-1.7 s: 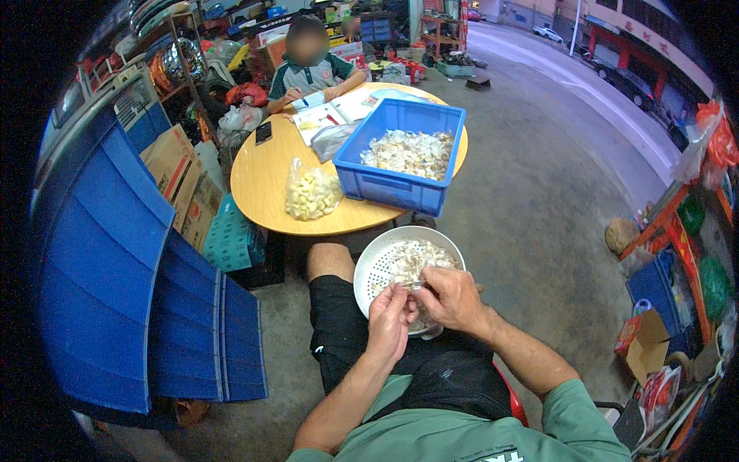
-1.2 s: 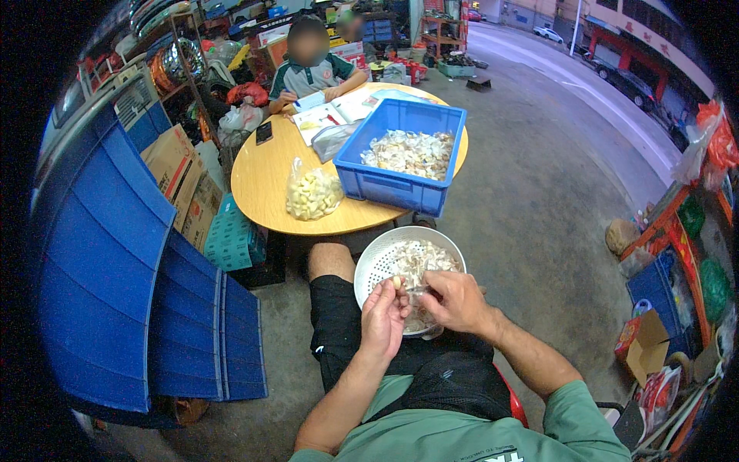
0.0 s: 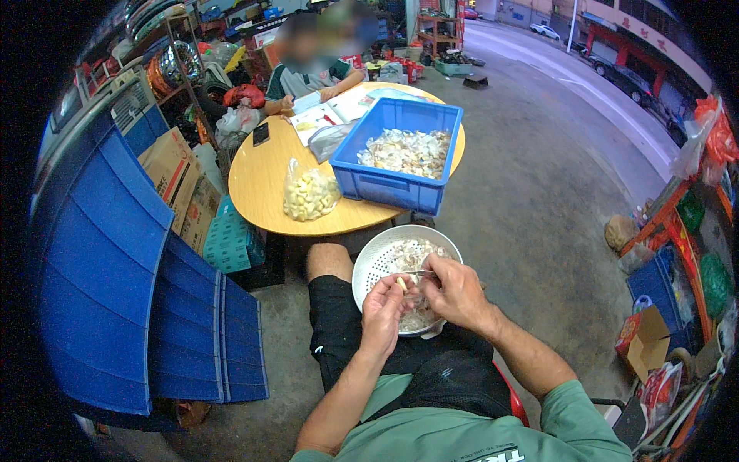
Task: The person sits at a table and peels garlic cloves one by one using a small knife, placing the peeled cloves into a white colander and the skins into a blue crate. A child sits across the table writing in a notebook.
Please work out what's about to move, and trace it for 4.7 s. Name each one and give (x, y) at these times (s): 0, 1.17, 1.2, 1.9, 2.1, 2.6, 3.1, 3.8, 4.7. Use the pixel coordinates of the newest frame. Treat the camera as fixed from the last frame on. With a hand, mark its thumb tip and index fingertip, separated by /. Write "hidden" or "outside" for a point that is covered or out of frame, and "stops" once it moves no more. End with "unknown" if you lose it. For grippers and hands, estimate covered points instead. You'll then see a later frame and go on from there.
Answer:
small knife: (426, 273) (420, 284) (419, 284) (422, 287) (426, 287) (421, 283) (423, 286) (425, 280) (426, 279)
right hand: (428, 281)/(432, 272) (411, 293)/(427, 288) (411, 294)/(427, 288) (411, 297)/(427, 291) (416, 295)/(430, 291) (412, 294)/(427, 286) (415, 295)/(430, 287) stops

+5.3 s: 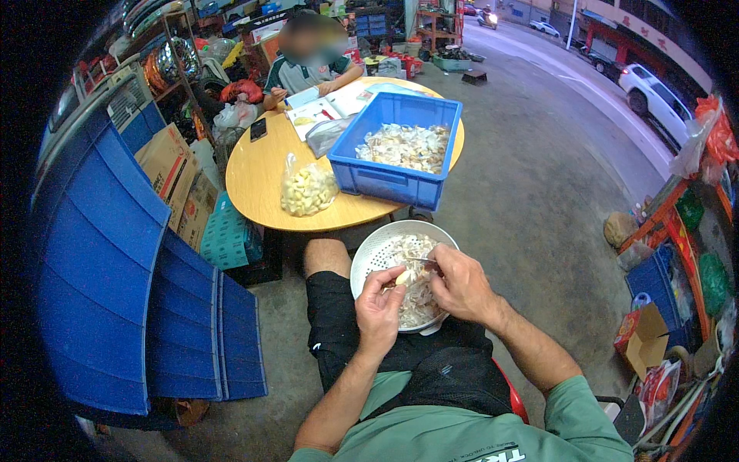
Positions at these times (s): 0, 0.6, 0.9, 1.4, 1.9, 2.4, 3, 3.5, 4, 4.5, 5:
small knife: (431, 262) (425, 278) (424, 279) (424, 281) (425, 284) (426, 274) (424, 283) (425, 283) (424, 280) (422, 281) (429, 272)
left hand: (404, 286)/(401, 269) (410, 291)/(410, 274) (409, 292)/(412, 277) (408, 293)/(410, 277) (407, 292)/(410, 278) (394, 285)/(399, 272) (400, 286)/(404, 276) (403, 288)/(404, 278) (404, 288)/(404, 277) (404, 289)/(402, 278) (388, 281)/(390, 272)
right hand: (432, 272)/(438, 262) (420, 291)/(430, 276) (422, 290)/(431, 277) (420, 292)/(429, 280) (421, 294)/(430, 280) (423, 289)/(432, 277) (420, 292)/(431, 279) (422, 290)/(433, 279) (420, 290)/(430, 278) (417, 293)/(431, 285) (427, 283)/(438, 275)

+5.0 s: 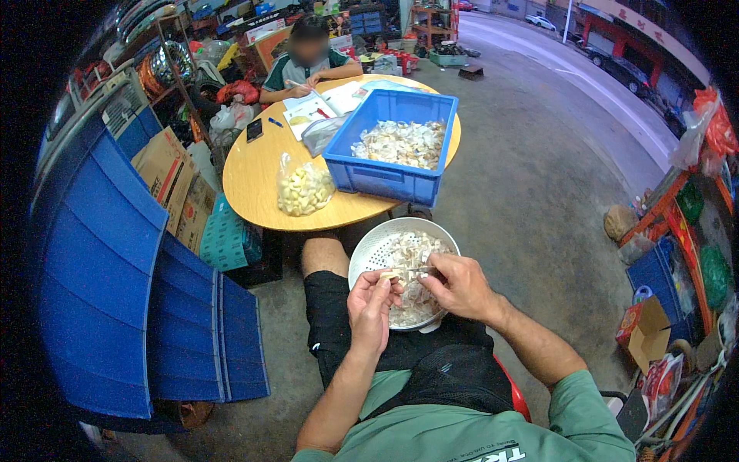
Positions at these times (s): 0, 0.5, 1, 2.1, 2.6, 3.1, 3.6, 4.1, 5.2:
small knife: (427, 269) (420, 274) (418, 277) (418, 254) (426, 261) (428, 270) (429, 267) (430, 270) (448, 237)
garlic clove: (389, 275) (400, 279) (399, 280) (334, 207) hidden hidden hidden hidden hidden
left hand: (385, 280)/(388, 270) (394, 282)/(395, 274) (399, 285)/(398, 273) (333, 211)/(332, 205) (290, 175)/(290, 169) (318, 140)/(322, 135) (408, 170)/(420, 162) (418, 178)/(413, 176) (420, 229)/(422, 228)
right hand: (425, 280)/(437, 272) (412, 284)/(426, 278) (412, 286)/(429, 284) (425, 261)/(429, 255) (430, 271)/(434, 263) (432, 277)/(434, 271) (435, 276)/(434, 268) (434, 279)/(431, 271) (435, 245)/(436, 239)

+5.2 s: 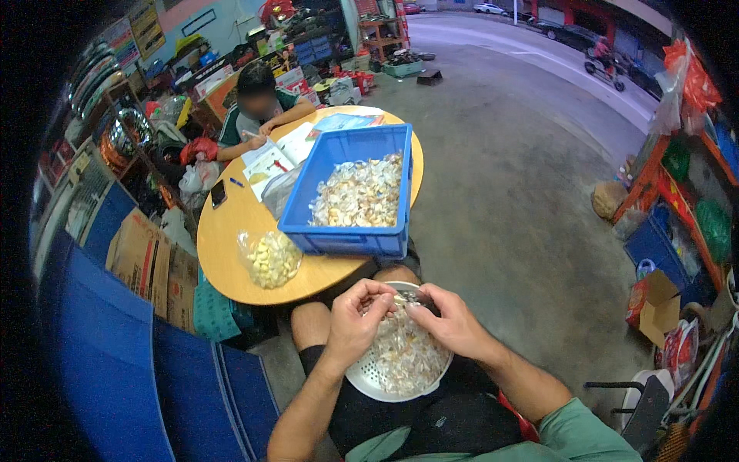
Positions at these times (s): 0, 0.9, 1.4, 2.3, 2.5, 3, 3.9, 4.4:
small knife: (421, 297) (398, 317) (397, 330) (399, 336) (403, 342) (407, 308) (409, 318) (409, 315)
garlic clove: (396, 299) (388, 333) (390, 336) (383, 335) (375, 333) hidden hidden hidden
white colander: (396, 342) (396, 342) (396, 342) (396, 342) (396, 342) (396, 342) (387, 336) (369, 373)
left hand: (390, 295)/(392, 293) (392, 335)/(388, 327) (387, 342)/(386, 335) (378, 341)/(383, 329) (369, 336)/(377, 326) (373, 331)/(376, 323) (384, 360)/(374, 355) (372, 334)/(374, 327)
right hand: (409, 310)/(411, 299) (393, 330)/(399, 335) (392, 343)/(408, 334) (392, 349)/(408, 343) (397, 355)/(411, 347) (410, 321)/(418, 313) (413, 329)/(419, 320) (415, 328)/(423, 321)

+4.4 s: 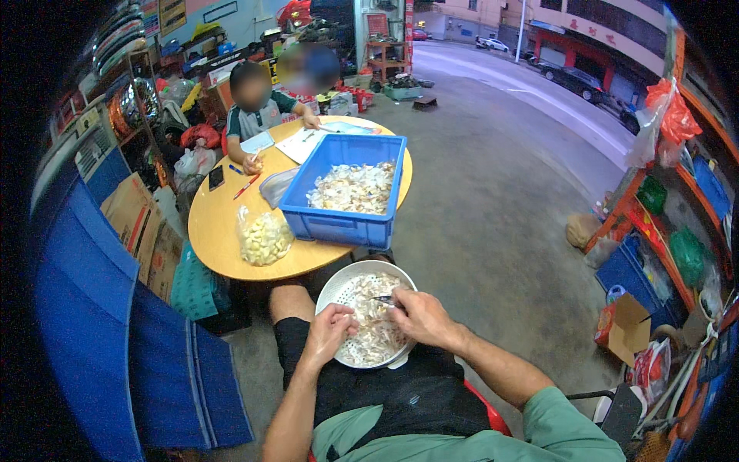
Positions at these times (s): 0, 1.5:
left hand: (350, 318)/(352, 313) (361, 309)/(367, 301)

